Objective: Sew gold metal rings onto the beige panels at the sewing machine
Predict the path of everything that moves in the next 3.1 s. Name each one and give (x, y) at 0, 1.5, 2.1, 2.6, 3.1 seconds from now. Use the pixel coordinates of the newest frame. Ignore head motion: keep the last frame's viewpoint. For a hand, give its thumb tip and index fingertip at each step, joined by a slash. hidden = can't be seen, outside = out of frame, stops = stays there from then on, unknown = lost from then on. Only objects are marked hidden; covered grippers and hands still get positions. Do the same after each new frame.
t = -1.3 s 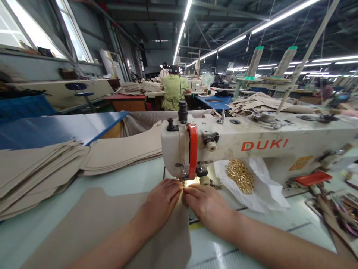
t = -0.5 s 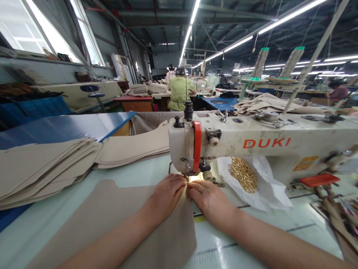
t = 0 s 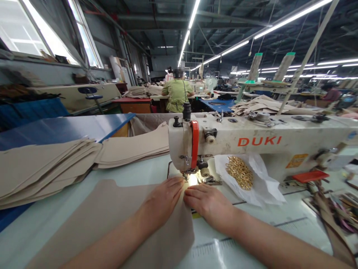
beige panel: (120, 223) (114, 224) outside (110, 182) (131, 142)
left hand: (181, 189)/(188, 187) (179, 190)/(186, 186) outside/(160, 232) unknown
right hand: (187, 208)/(186, 205) (186, 206)/(183, 204) (176, 231)/(170, 230) (178, 226)/(165, 224) (179, 212)/(172, 215)

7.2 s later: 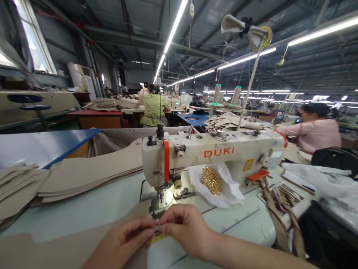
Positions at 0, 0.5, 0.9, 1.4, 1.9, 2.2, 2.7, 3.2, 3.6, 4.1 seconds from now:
gold metal ring: hidden hidden hidden (204, 176) (177, 208) (157, 225) (157, 217) (157, 223) (152, 224) (148, 224)
small beige fabric tab: (157, 227) (152, 215) (151, 214) (150, 215) (148, 222) (148, 222) (148, 215) (149, 221) (148, 223) (146, 223)
left hand: (153, 230)/(158, 230) (148, 220)/(152, 220) (147, 219)/(151, 218) (147, 221)/(149, 220) (145, 226)/(149, 226) (146, 227)/(151, 228) (143, 220)/(150, 220) (146, 224)/(151, 224) (149, 227)/(150, 228) (148, 222)/(145, 225)
right hand: (157, 231)/(156, 230) (205, 170)/(204, 168) unknown

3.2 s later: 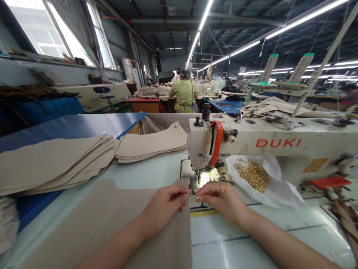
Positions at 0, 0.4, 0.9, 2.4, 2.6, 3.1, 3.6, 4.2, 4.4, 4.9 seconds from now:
beige panel: (117, 224) (117, 224) (117, 224) (117, 224) (117, 224) (117, 224) (117, 224) (114, 229) (115, 233) (120, 238)
gold metal ring: (197, 198) (196, 198) (191, 196) (192, 196) (191, 197) (191, 196) (192, 196) (190, 198) (191, 196) (185, 192)
left hand: (189, 196)/(192, 197) (192, 199)/(191, 200) (192, 195)/(188, 196) (191, 199)/(187, 199) (192, 199)/(189, 194) (188, 198)/(187, 195) (189, 197)/(193, 200) (176, 197)/(180, 185) (175, 201)/(181, 193) (179, 200)/(186, 193)

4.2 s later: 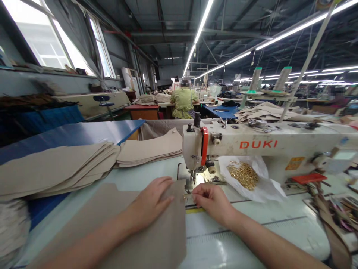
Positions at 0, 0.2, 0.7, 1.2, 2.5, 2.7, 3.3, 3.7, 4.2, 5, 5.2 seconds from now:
beige panel: (117, 224) (118, 230) (122, 234) (130, 230) (137, 221) (140, 214) (143, 210) (142, 214) (137, 220) (150, 197) (154, 191)
left hand: (173, 197)/(176, 186) (171, 200)/(177, 193) (175, 199)/(181, 193) (186, 192)/(188, 198) (186, 191)/(188, 198) (186, 191)/(189, 196) (189, 190)/(190, 196) (189, 190)/(190, 197) (187, 193)/(190, 197) (193, 184)/(196, 187) (194, 180)/(196, 183)
right hand: (194, 199)/(194, 201) (195, 198)/(193, 198) (191, 194)/(189, 194) (190, 192)/(189, 194) (191, 212)/(192, 215) (191, 212)/(192, 215) (190, 212)/(192, 215) (189, 207)/(190, 209) (189, 208)/(191, 206) (196, 198)/(196, 196) (197, 195)/(196, 192)

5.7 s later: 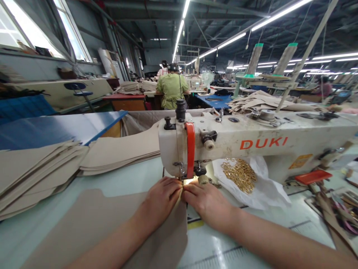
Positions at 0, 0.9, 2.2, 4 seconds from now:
beige panel: (112, 232) (107, 247) (114, 236) (125, 143)
left hand: (181, 187)/(185, 190) (178, 199)/(185, 192) (179, 194)/(185, 186) (140, 155)/(136, 149)
right hand: (187, 201)/(186, 201) (186, 216)/(183, 212) (186, 209)/(183, 205) (170, 236)/(166, 232)

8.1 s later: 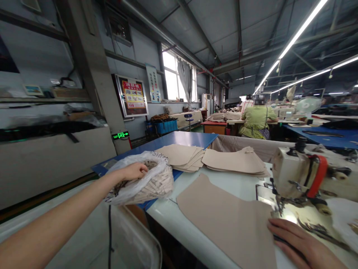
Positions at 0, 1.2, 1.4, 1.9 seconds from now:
beige panel: (227, 220) (229, 218) (219, 216) (219, 202)
small beige fabric tab: hidden (155, 155) (194, 166) (258, 195)
left hand: (146, 175)/(148, 175) (159, 152)/(156, 154) (196, 165)/(192, 166) (259, 191)/(256, 193)

